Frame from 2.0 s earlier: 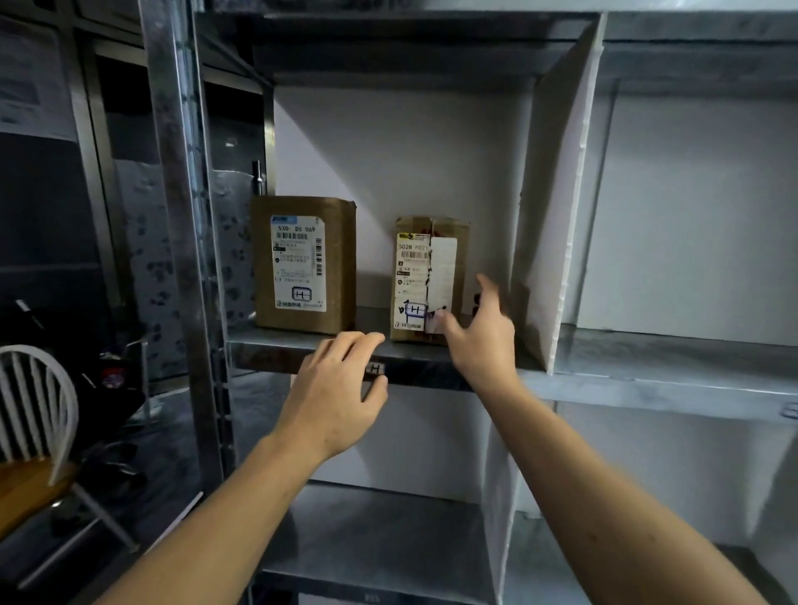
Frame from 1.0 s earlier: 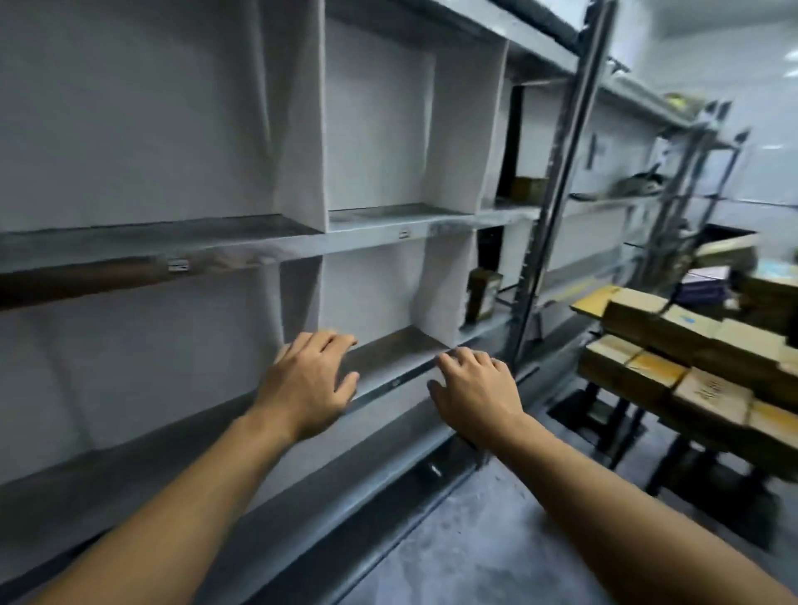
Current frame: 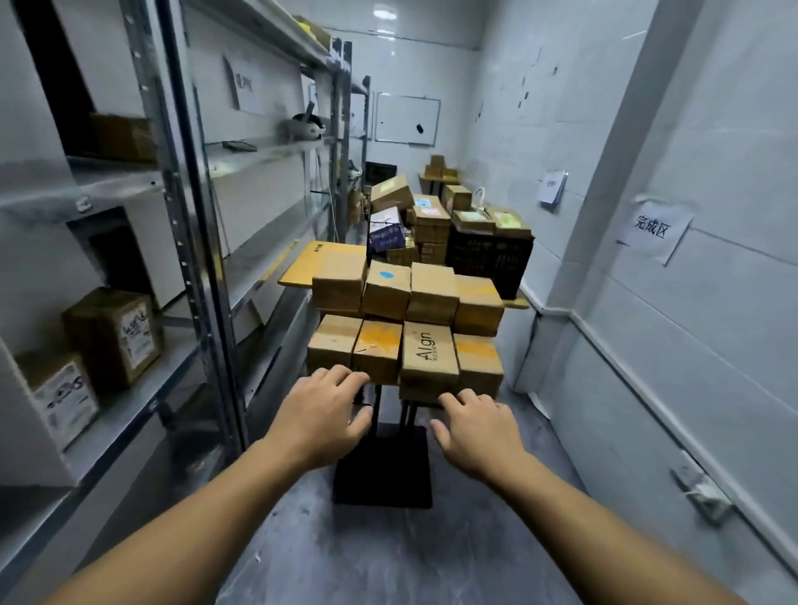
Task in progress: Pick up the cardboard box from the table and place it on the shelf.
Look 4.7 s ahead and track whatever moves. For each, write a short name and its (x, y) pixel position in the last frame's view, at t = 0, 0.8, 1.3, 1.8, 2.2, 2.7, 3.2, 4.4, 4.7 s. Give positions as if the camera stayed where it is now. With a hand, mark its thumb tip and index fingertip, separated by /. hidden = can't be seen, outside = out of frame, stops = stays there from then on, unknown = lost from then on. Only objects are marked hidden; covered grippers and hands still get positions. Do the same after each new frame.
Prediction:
small cardboard box with orange tape band: (478, 363) (478, 363) (478, 363) (473, 362) (482, 354) (486, 338) (474, 324) (371, 333) (324, 375)
left hand: (373, 406)/(370, 373) (470, 350)/(467, 335) (469, 359)/(465, 348) (470, 356)/(464, 350) (468, 346)/(462, 335) (475, 331)/(465, 325) (479, 325)/(462, 308) (387, 351)/(359, 333) (346, 405)/(315, 382)
right hand: (431, 421)/(441, 406) (486, 356)/(491, 353) (482, 362)/(485, 353) (482, 364)/(489, 351) (493, 358)/(499, 343) (500, 341)/(505, 326) (498, 328)/(497, 315) (411, 330)/(403, 311) (366, 372)/(358, 342)

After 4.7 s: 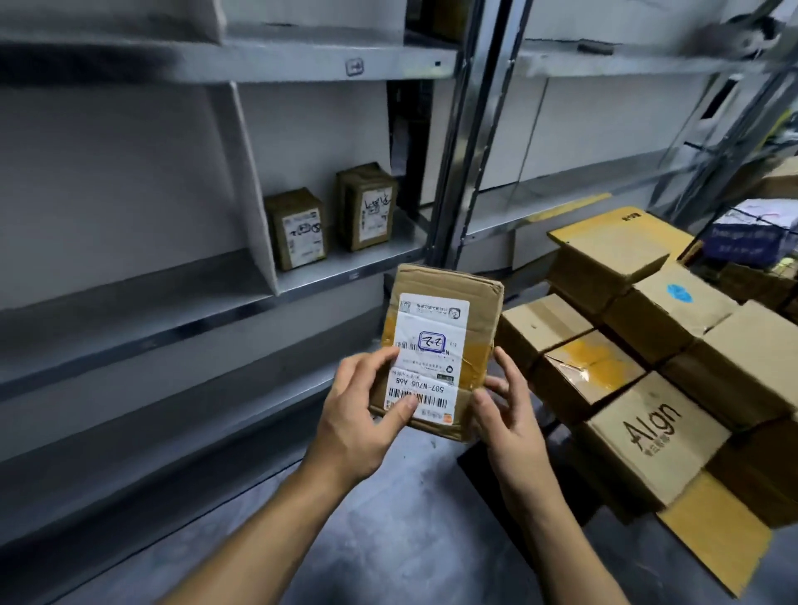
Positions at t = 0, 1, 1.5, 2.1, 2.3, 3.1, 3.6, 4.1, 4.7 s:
small cardboard box with orange tape band: (436, 351) (11, 174) outside outside outside outside outside outside outside
left hand: (415, 399)/(402, 349) (40, 280)/outside outside outside outside outside outside outside outside
right hand: (467, 387)/(492, 345) (66, 241)/(112, 162) outside outside outside outside outside outside outside

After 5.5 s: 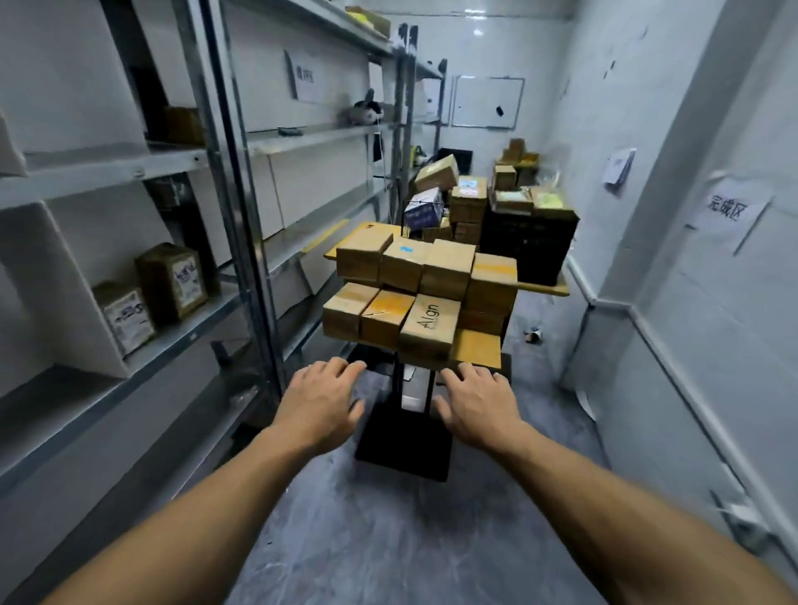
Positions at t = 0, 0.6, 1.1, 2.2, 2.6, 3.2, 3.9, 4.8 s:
cardboard box printed Algn: (429, 329) (429, 329) (432, 325) (450, 308) (457, 299) (438, 301) (322, 353) outside
left hand: (367, 396)/(363, 360) (413, 322)/(413, 305) (416, 326)/(413, 318) (440, 307)/(427, 301) (457, 314)/(444, 296) (431, 314)/(412, 300) (318, 390)/(285, 369) outside
right hand: (433, 394)/(444, 377) (440, 335)/(449, 330) (436, 328)/(444, 326) (471, 322)/(472, 309) (465, 312)/(475, 298) (466, 312)/(463, 305) (349, 366)/(346, 326) outside

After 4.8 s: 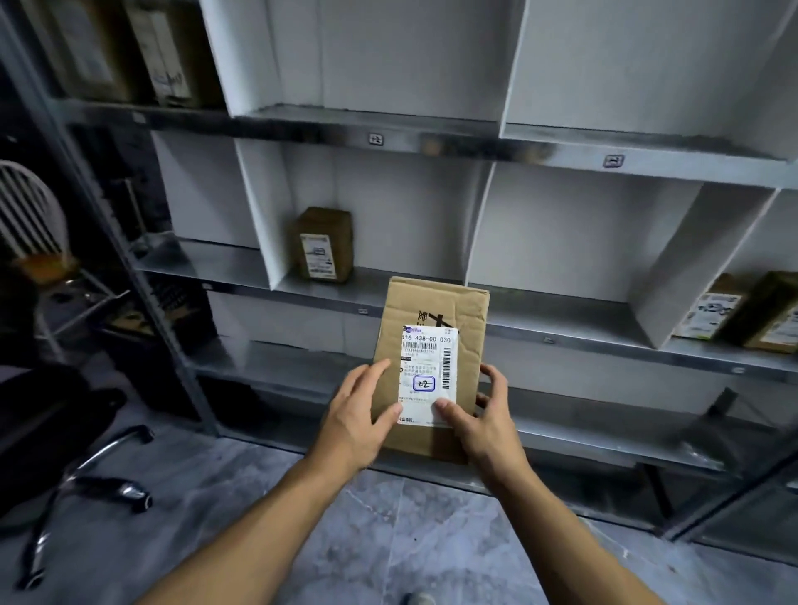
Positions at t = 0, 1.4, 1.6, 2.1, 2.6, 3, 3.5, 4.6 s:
cardboard box printed Algn: (430, 368) (411, 238) (411, 238) (409, 240) stops
left hand: (398, 404)/(386, 358) (367, 274)/(366, 261) (364, 276)/(363, 263) (353, 283)/(355, 269) (368, 298)/(373, 280) (428, 344)/(438, 327) (634, 448)/(651, 423) outside
right hand: (436, 399)/(475, 362) (413, 277)/(436, 259) (413, 277)/(436, 259) (413, 280)/(438, 272) (406, 321)/(419, 320) (475, 379)/(493, 378) (730, 539)/(769, 554) outside

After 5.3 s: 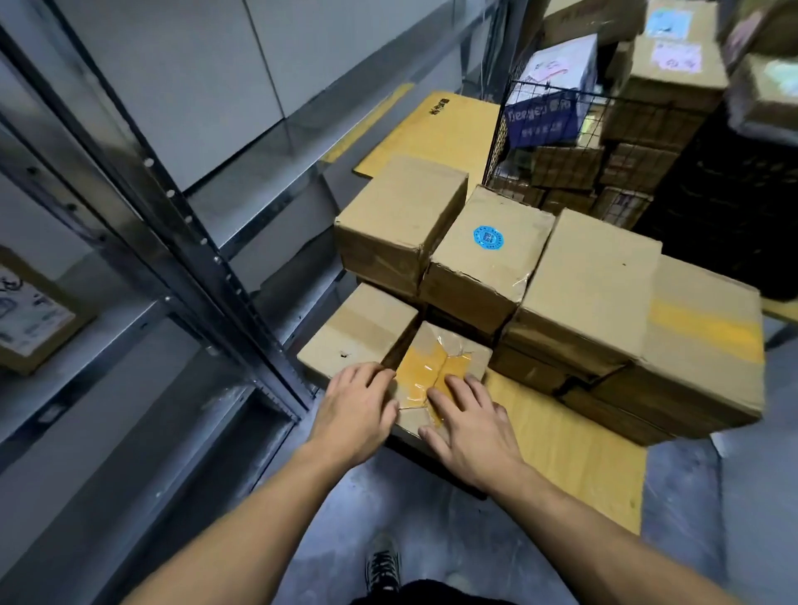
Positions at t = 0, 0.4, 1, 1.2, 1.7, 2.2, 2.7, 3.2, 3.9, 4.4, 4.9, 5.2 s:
cardboard box with wide orange tape and torn seam: (436, 375) (457, 400) (467, 387) (447, 397) (349, 515) outside hidden hidden hidden outside hidden hidden
left hand: (396, 397)/(393, 369) (432, 433)/(420, 395) (425, 432)/(412, 398) (443, 469)/(405, 415) outside/(277, 593) outside unknown
right hand: (423, 425)/(430, 388) (467, 444)/(474, 402) (502, 434)/(507, 389) (492, 450)/(484, 405) (398, 573)/(397, 486) outside unknown

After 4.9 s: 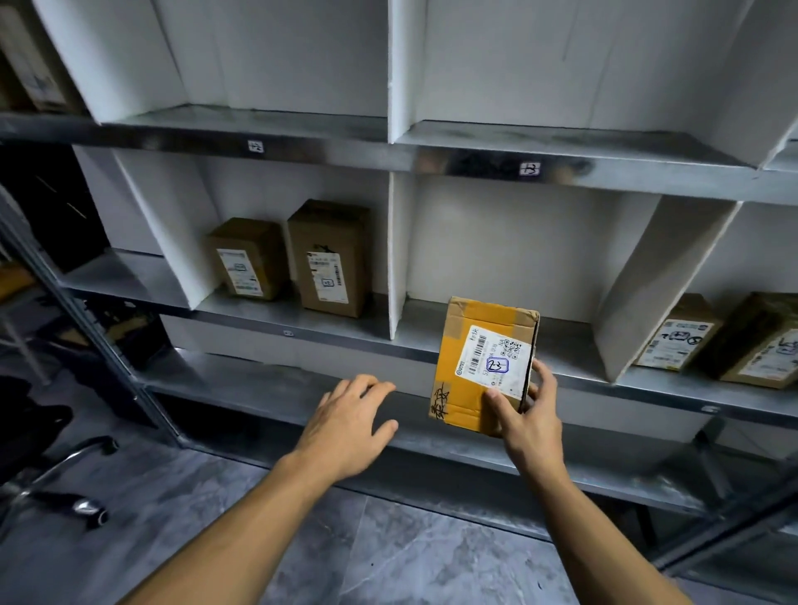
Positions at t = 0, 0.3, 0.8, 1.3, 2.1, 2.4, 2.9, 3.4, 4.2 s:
cardboard box with wide orange tape and torn seam: (485, 367) (434, 372) (464, 286) (462, 281) (457, 286) (457, 286) (457, 286) hidden hidden
left hand: (396, 415)/(393, 376) (374, 410)/(377, 375) (420, 328)/(421, 301) (430, 320)/(427, 299) (429, 327)/(429, 305) (433, 352)/(436, 326) (499, 455)/(508, 419) outside outside
right hand: (488, 389)/(526, 356) (443, 395)/(478, 362) (469, 305)/(498, 285) (462, 311)/(488, 284) (480, 321)/(491, 314) (493, 367)/(503, 362) (558, 499)/(578, 495) outside outside

